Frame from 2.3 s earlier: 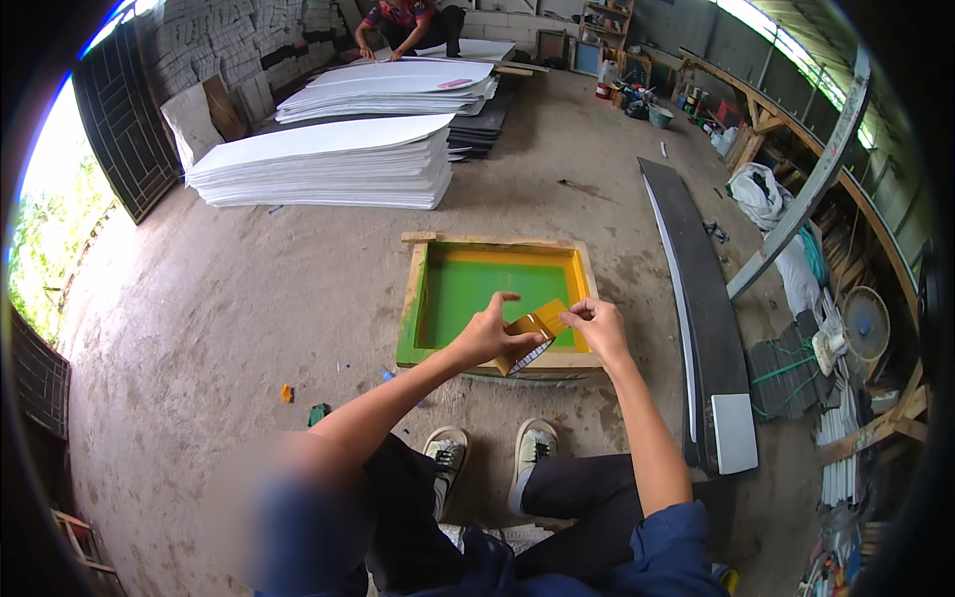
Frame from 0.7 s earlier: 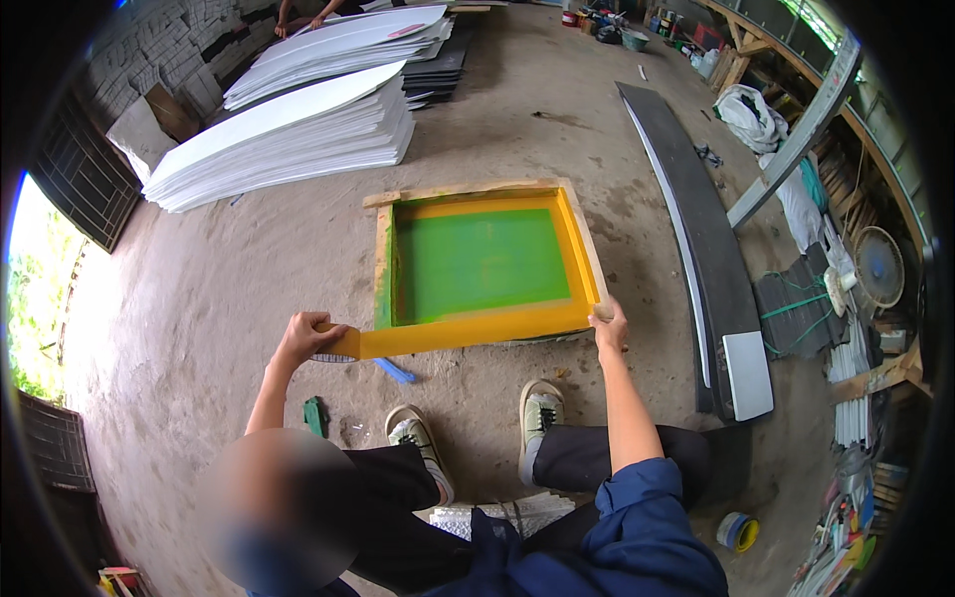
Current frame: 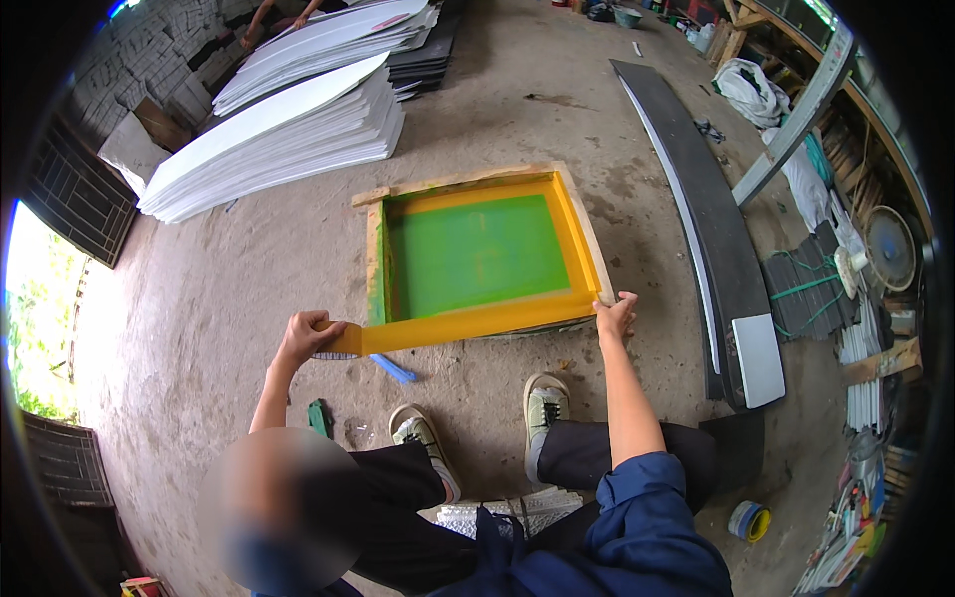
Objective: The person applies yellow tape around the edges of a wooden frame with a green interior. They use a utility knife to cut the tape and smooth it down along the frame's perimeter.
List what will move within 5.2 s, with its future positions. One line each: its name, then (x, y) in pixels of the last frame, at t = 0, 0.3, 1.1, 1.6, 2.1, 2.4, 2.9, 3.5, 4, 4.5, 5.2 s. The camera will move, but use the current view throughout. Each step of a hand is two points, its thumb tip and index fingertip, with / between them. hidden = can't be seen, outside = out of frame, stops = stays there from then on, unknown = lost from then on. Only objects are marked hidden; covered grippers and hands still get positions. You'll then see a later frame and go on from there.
roll of yellow tape: (339, 342) (331, 327) (361, 337) (372, 337) (360, 332) (366, 337) (366, 337) (358, 332) (372, 331) stops
blue utility knife: (392, 369) (392, 369) (392, 369) (392, 369) (392, 369) (392, 369) (393, 376) (432, 384) (394, 363) (395, 364) (419, 412)
left hand: (343, 324)/(319, 337) (335, 303)/(316, 318) (375, 316)/(362, 317) (384, 320)/(365, 320) (338, 334)/(331, 312) (319, 345)/(317, 328) (316, 373)/(317, 362) (340, 319)/(329, 303) (373, 326)/(354, 315) stops
right hand: (595, 305)/(619, 296) (597, 304)/(631, 292) (491, 307)/(489, 287) (417, 345)/(399, 332) (418, 344)/(399, 329) (413, 393)/(408, 383) (420, 389)/(413, 369) (426, 389)/(439, 372) (395, 371)/(406, 342) (393, 372)/(408, 352) (415, 412)/(426, 392)

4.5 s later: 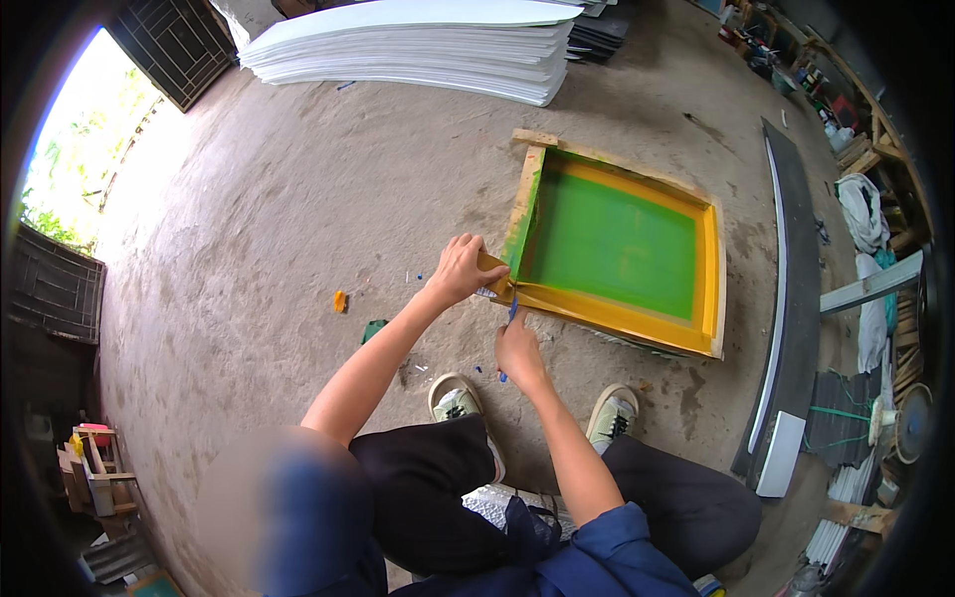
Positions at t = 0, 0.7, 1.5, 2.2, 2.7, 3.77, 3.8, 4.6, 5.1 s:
roll of yellow tape: (491, 276) (491, 274) (386, 278) (424, 306) stops
blue utility knife: (510, 322) (511, 381) (511, 291) (463, 310) (483, 328) stops
strip of yellow tape: hidden hidden (609, 317) (609, 317) (618, 315) (614, 325) (615, 324) (691, 282) (665, 287)
left hand: (507, 271)/(479, 254) (506, 268)/(478, 254) (396, 266)/(386, 269) (434, 298)/(425, 289) (507, 283)/(515, 267) (517, 300)/(511, 291) (516, 295)/(509, 287) (516, 227)/(512, 214) (525, 245)/(513, 240)
right hand: (502, 328)/(522, 313) (504, 378)/(519, 360) (496, 307)/(515, 294) (475, 319)/(477, 308) (719, 330)/(716, 324) (696, 338)/(702, 334) (696, 338)/(702, 333) (799, 305)/(805, 291) (773, 317)/(775, 312)

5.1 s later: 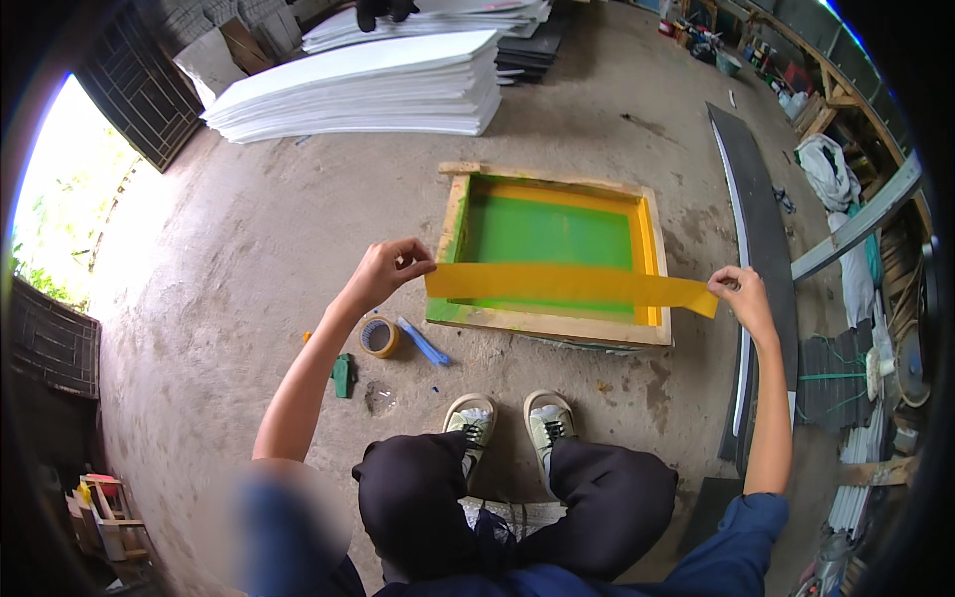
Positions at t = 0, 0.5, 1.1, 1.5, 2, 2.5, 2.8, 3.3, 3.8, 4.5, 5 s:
strip of yellow tape: (571, 284) (550, 340) (548, 326) stops
left hand: (433, 268)/(425, 266) (448, 313)/(440, 311) (453, 307)/(452, 301) (454, 307)/(451, 302) (456, 308)/(452, 302) (454, 311)/(452, 304) (447, 302)/(446, 301) (565, 324)/(592, 324) (616, 335)/(642, 335) (619, 329)/(639, 342) (612, 318)/(641, 310)
right hand: (712, 291)/(714, 286) (658, 342)/(663, 339) (649, 323)/(652, 324) (646, 326)/(651, 325) (647, 326)/(651, 322) (647, 325)/(650, 321) (650, 318)/(649, 301) (659, 319)/(671, 307) stops

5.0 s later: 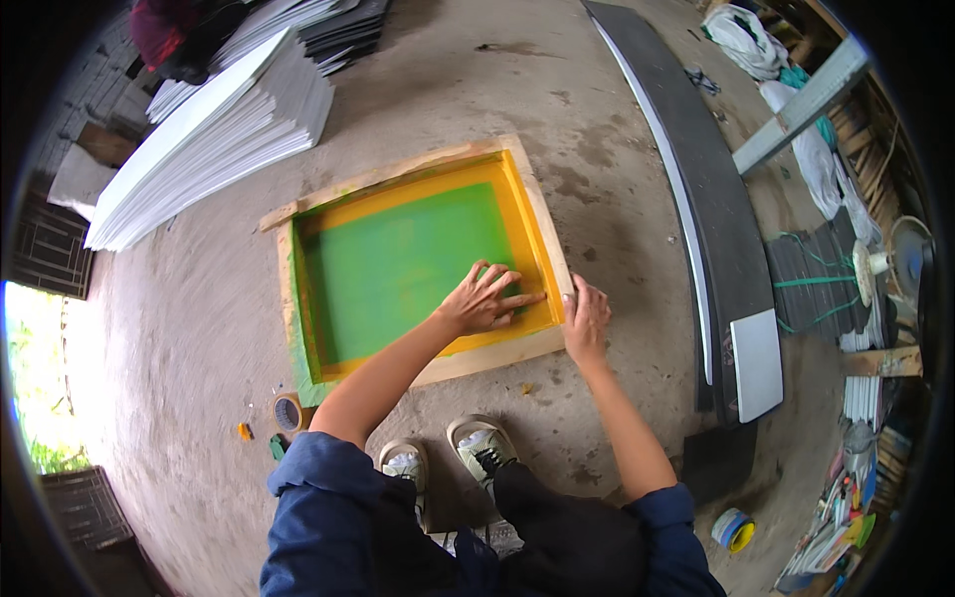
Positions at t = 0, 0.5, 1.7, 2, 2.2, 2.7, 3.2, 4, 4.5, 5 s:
left hand: (508, 314)/(539, 297) (307, 347)/(284, 327) (319, 346)/(302, 326) (323, 344)/(305, 325) (321, 343)/(304, 324) (321, 343)/(303, 324) (320, 342)/(304, 325) (361, 393)/(358, 371) (362, 389)/(355, 369) (466, 357)/(496, 337)
right hand: (563, 300)/(577, 277) (503, 339)/(493, 276) (362, 363)/(329, 305) (364, 353)/(356, 324) (407, 354)/(422, 352) (341, 378)/(355, 374) (333, 377)/(344, 377) (405, 353)/(422, 353) (527, 329)/(542, 324) (569, 307)/(583, 278)

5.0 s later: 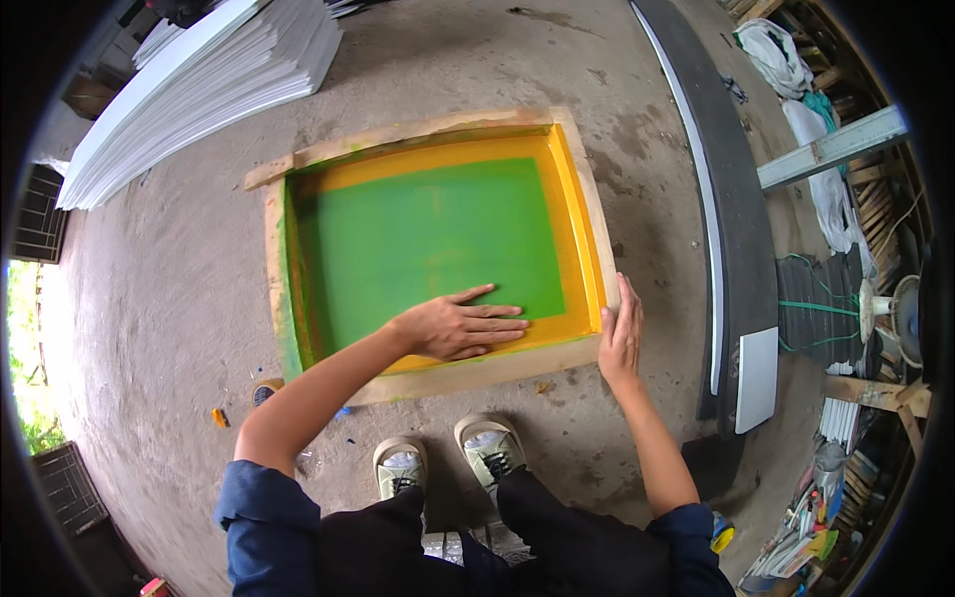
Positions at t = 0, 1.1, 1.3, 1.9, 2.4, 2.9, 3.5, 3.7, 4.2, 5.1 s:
wooden frame with green screen: (440, 251) (440, 251) (439, 242) (437, 197) hidden (489, 94) (418, 217) (417, 224) (409, 223) (402, 218)
left hand: (488, 356)/(524, 335) (424, 343)/(453, 308) (359, 319)/(331, 266) (307, 333)/(270, 302) (198, 271)/(129, 249) (246, 328)/(146, 294) (308, 347)/(274, 318) (325, 338)/(291, 316) (254, 358)/(237, 341) (252, 404)/(257, 399)
right hand: (606, 309)/(623, 277) (606, 302)/(619, 271) (598, 296)/(621, 266) (646, 242)/(685, 222) (272, 265)/(605, 114) (633, 258)/(666, 217) (538, 278)/(562, 242) (533, 254)/(560, 217) (522, 266)/(543, 223) (293, 393)/(271, 358)

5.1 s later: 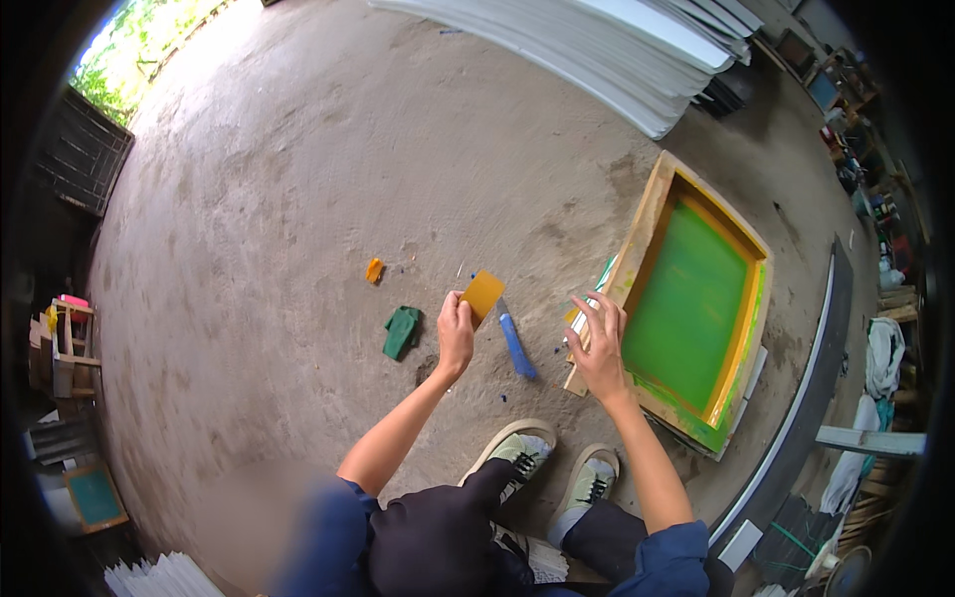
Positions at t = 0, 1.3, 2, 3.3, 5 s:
roll of yellow tape: (472, 304) (747, 487) (714, 467) (589, 337) (510, 301)
left hand: (466, 300)/(471, 300) (750, 501)/(771, 483) (738, 469)/(738, 457) (636, 326)/(592, 320) (549, 305)/(512, 285)
right hand: (565, 336)/(579, 299) (736, 509)/(775, 480) (722, 491)/(754, 456) (776, 443)/(774, 442) (689, 422)/(707, 430)

